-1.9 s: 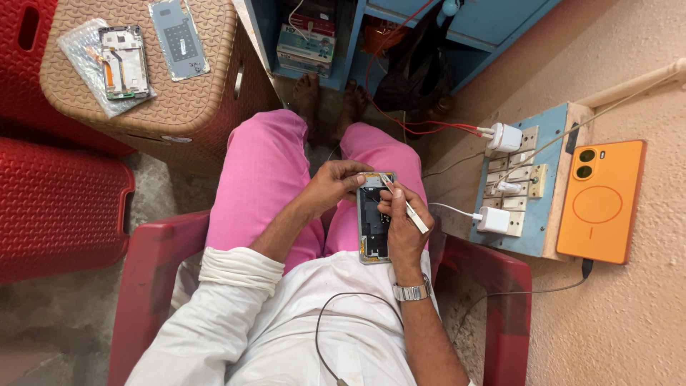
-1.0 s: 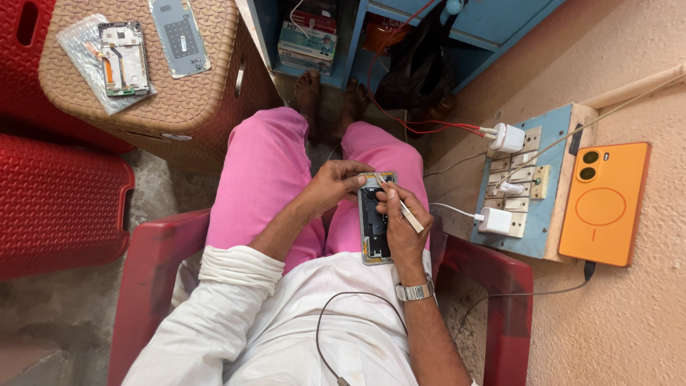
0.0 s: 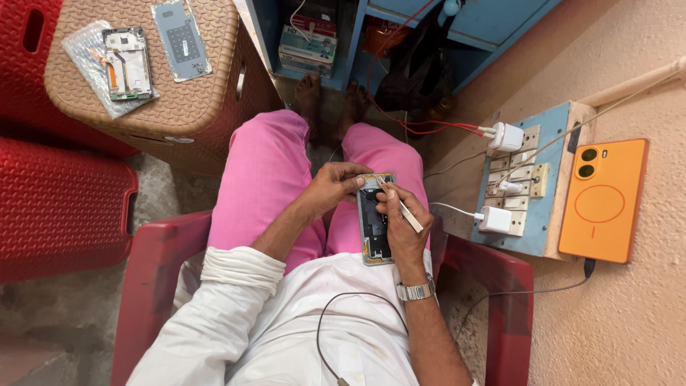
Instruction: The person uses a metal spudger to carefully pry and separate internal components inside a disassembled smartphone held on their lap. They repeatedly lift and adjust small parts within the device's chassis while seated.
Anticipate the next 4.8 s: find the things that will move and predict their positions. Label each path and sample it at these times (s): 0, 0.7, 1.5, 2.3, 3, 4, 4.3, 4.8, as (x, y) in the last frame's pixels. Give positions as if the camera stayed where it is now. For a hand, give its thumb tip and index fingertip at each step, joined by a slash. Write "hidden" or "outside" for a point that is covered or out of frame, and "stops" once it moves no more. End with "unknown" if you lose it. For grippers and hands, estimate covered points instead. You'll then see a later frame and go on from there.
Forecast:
metal prying tool: (401, 206) (400, 205) (402, 205) (412, 207) (422, 209) (415, 210) stops
left hand: (369, 176)/(377, 169) (368, 176)/(378, 170) (371, 175)/(379, 169) (373, 179)/(371, 178) (382, 183)/(377, 172) (354, 165)/(350, 164) (361, 165)/(352, 171) (375, 179)/(378, 174)
right hand: (391, 191)/(387, 183) (391, 191)/(386, 183) (390, 191)/(385, 182) (406, 191)/(399, 183) (417, 191)/(408, 183) (406, 195)/(403, 186) stops

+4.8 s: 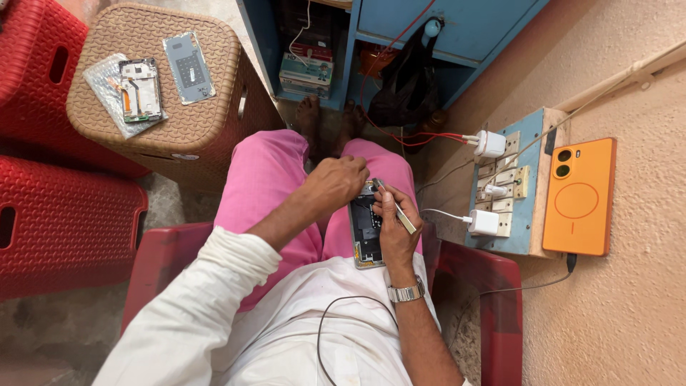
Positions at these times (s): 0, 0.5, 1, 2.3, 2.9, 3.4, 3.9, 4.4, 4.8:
left hand: (360, 181)/(362, 175) (354, 181)/(351, 179) (335, 148)/(335, 157) (355, 183)/(349, 173) (351, 175)/(353, 175) (356, 188)/(364, 178) stops

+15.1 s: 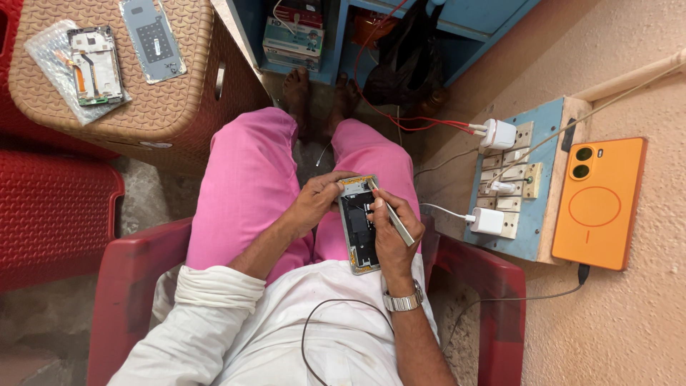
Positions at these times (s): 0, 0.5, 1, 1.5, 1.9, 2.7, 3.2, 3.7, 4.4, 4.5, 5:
metal prying tool: (392, 214) (393, 213) (396, 213) (394, 212) (399, 212) (396, 210) (393, 211) (394, 210) (404, 211) stops
left hand: (341, 184)/(361, 176) (340, 184)/(361, 174) (342, 182)/(363, 174) (341, 183)/(363, 173) (341, 182)/(362, 173) (340, 180)/(361, 171) (341, 180)/(363, 171) (341, 179)/(364, 169) (371, 180)/(369, 169) stops
right hand: (379, 199)/(378, 189) (380, 198)/(379, 188) (382, 197)/(382, 187) (380, 196)/(379, 186) (385, 196)/(384, 186) (381, 194)/(381, 185) (379, 195)/(378, 185) (379, 194)/(378, 186) (392, 195)/(391, 186) stops

